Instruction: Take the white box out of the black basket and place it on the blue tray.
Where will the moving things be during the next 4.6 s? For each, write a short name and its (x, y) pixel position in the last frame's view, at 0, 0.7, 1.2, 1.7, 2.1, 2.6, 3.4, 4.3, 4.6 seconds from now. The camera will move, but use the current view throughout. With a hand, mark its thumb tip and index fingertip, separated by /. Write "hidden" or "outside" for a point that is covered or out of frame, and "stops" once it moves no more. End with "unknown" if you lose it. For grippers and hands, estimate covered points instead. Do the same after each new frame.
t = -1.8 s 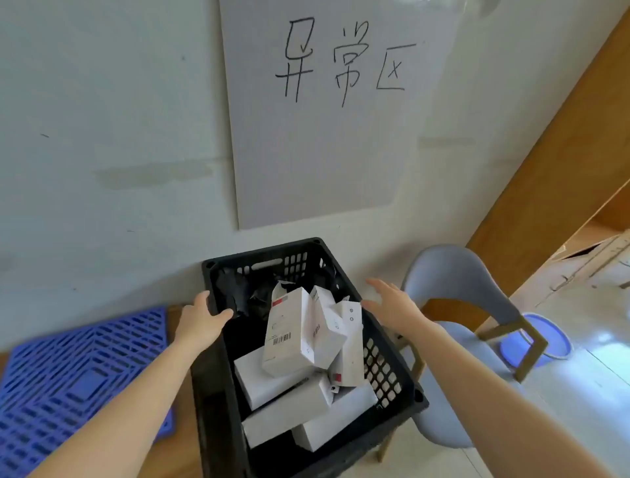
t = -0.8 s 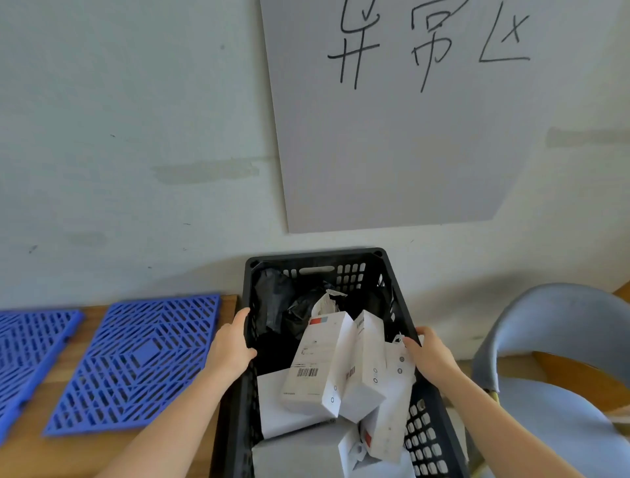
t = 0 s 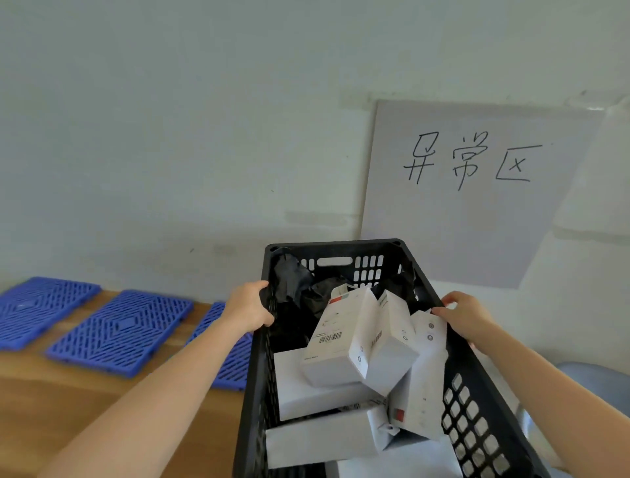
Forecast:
black plastic basket: (359, 370) (80, 457) (7, 443) (54, 387) (58, 379) (64, 379) (23, 419) stops
white box with barcode: (340, 335) (340, 335) (340, 335) (340, 335) (340, 335) (340, 335) (340, 335) (29, 336) outside
left hand: (266, 322)/(266, 279) outside outside outside outside outside outside outside outside
right hand: (432, 309)/(438, 307) (176, 339)/(180, 342) (82, 327)/(88, 334) (96, 303)/(97, 310) (93, 298)/(97, 294) (101, 290)/(105, 283) (31, 334)/(46, 325) outside/(3, 336) outside

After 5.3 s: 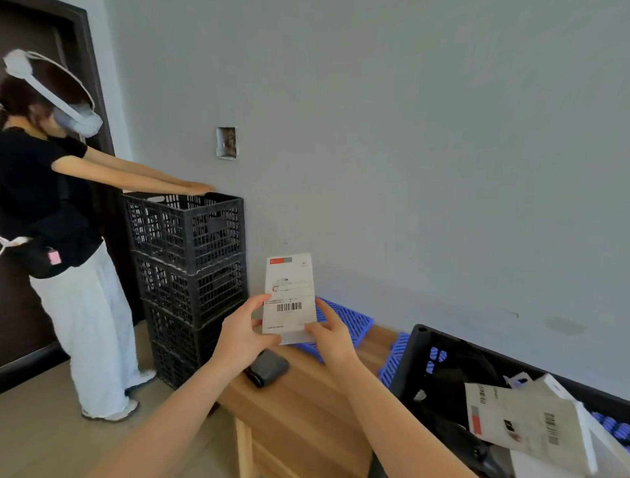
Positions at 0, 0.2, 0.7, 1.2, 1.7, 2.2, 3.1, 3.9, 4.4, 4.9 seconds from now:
white box with barcode: (289, 298) (287, 277) (314, 279) (314, 300) (315, 306) (317, 304) (315, 311) stops
white box with picture and barcodes: (527, 426) (527, 426) (527, 426) (527, 426) (527, 426) (527, 426) (527, 426) (521, 425) (524, 424) (517, 392)
left hand: (280, 340)/(272, 295) (276, 308)/(271, 272) (301, 298)/(304, 275) (300, 311)/(306, 295) (302, 315)/(309, 302) (304, 312)/(310, 300) (388, 274)/(392, 264) (531, 361)/(529, 347) (508, 379)/(504, 368) (534, 428)/(496, 376)
right hand: (310, 325)/(316, 300) (301, 303)/(310, 283) (321, 301)/(330, 287) (316, 313)/(325, 305) (315, 317)/(325, 311) (318, 315)/(328, 311) (411, 275)/(420, 268) (556, 389)/(571, 375) (542, 407)/(543, 387) (553, 384)/(549, 371)

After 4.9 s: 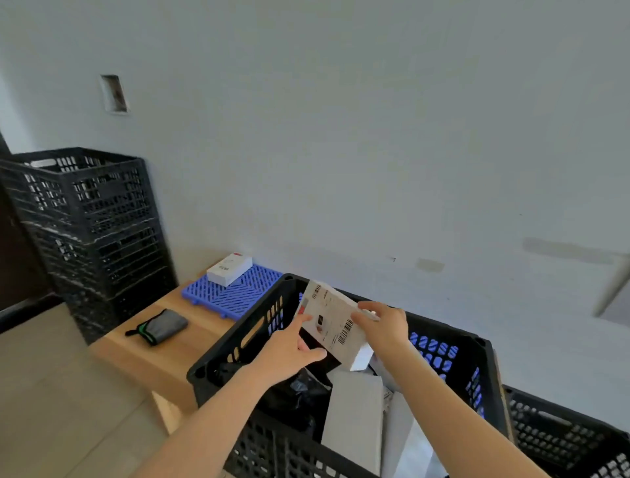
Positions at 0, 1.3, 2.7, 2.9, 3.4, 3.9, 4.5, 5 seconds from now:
white box with picture and barcodes: (335, 323) (167, 227) (225, 254) (226, 253) (224, 252) (222, 262) stops
white box with power bank picture: hidden hidden hidden hidden hidden hidden (338, 322) (389, 352)
left hand: (326, 350)/(313, 311) (154, 255)/(156, 225) (208, 265)/(218, 251) (209, 265)/(219, 250) (210, 265)/(218, 251) (217, 227)/(223, 217) (302, 290)/(313, 274) (371, 319)/(380, 302)
right hand: (353, 312)/(358, 302) (176, 245)/(187, 236) (224, 264)/(235, 262) (225, 263)/(235, 261) (224, 259)/(236, 259) (234, 226)/(244, 228) (325, 308)/(336, 304) (389, 339)/(408, 329)

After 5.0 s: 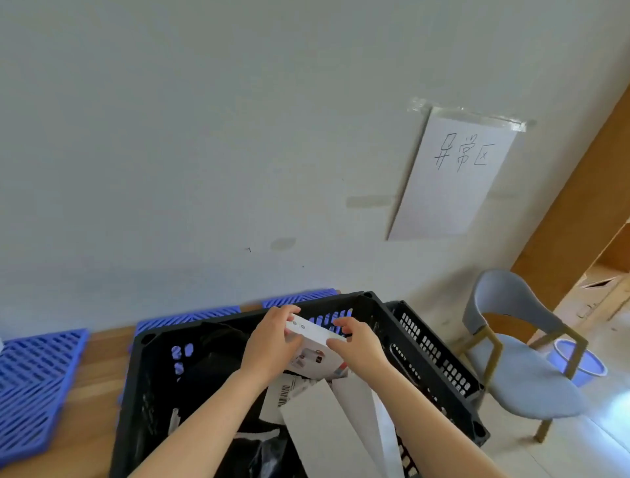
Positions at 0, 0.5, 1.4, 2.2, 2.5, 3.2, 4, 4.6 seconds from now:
white box with power bank picture: (315, 348) (305, 346) (220, 325) outside outside outside outside outside
left hand: (300, 329)/(298, 305) (286, 344)/(278, 323) (242, 384)/(194, 326) outside outside outside outside outside
right hand: (329, 339)/(334, 318) (316, 344)/(312, 319) (233, 303)/(236, 279) outside outside outside outside outside

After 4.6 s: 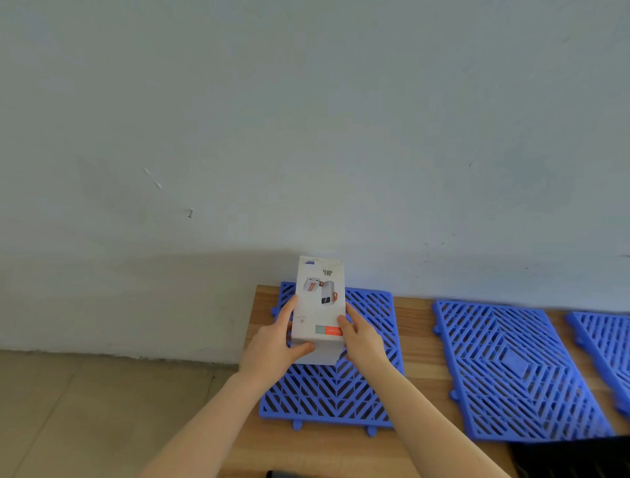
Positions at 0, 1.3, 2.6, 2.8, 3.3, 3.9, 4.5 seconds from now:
plain white box: outside outside outside outside outside outside (513, 317)
left hand: (315, 345)/(295, 293) outside outside outside outside outside (521, 344)/(495, 293)
right hand: (340, 315)/(347, 301) outside outside outside outside outside (547, 332)/(548, 296)

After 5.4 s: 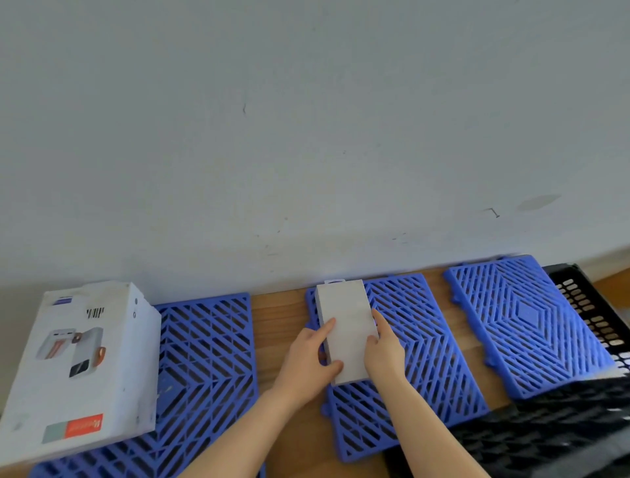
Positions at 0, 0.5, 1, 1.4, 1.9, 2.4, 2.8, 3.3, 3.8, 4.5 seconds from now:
plain white box: (346, 329) (358, 320) (365, 322) (399, 359) stops
plain white box: outside outside outside outside outside outside outside outside hidden (439, 323)
left hand: (342, 358)/(331, 313) (358, 349)/(342, 307) (347, 325)/(337, 298) (449, 322)/(432, 286) outside outside outside outside unknown
right hand: (377, 332)/(378, 308) (367, 363)/(377, 335) (369, 330)/(381, 303) (570, 348)/(574, 279) outside outside outside unknown

